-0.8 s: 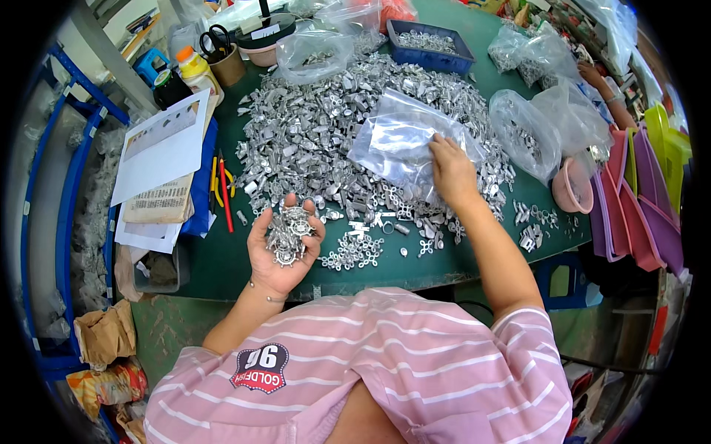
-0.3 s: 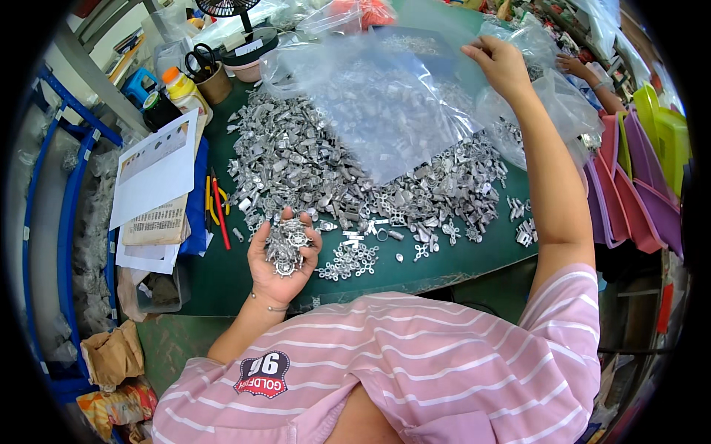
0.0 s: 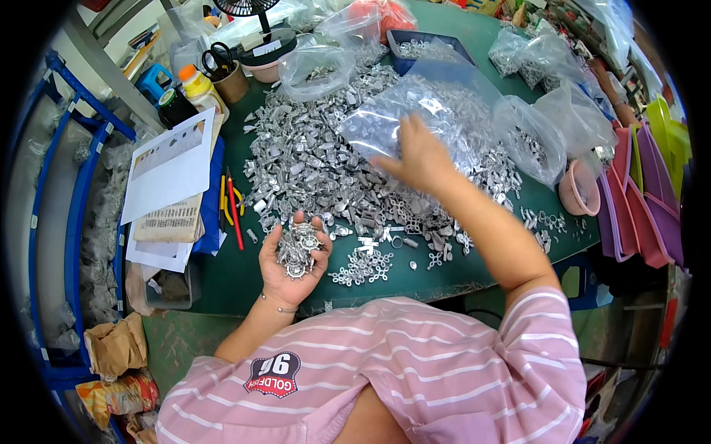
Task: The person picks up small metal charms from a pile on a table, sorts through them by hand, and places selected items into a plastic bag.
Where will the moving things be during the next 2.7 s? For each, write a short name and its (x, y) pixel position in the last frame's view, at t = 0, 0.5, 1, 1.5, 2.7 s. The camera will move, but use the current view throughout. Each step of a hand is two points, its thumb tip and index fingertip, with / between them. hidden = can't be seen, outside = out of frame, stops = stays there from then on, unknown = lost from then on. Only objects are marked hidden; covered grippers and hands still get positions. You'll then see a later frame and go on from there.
clear plastic zip bag: (422, 111) (440, 102) (430, 72) (362, 90) (316, 115)
handful of silver metal charms: (298, 249) (301, 246) (302, 245) (308, 242) (315, 151)
left hand: (279, 225)/(299, 213) (282, 224)/(301, 212) (284, 222)/(305, 211) (291, 218)/(313, 206) (298, 117)/(312, 111)
right hand: (391, 156)/(411, 115) (455, 143)/(455, 132) (414, 125)/(418, 120) (383, 127)/(382, 127) (333, 149)/(325, 141)

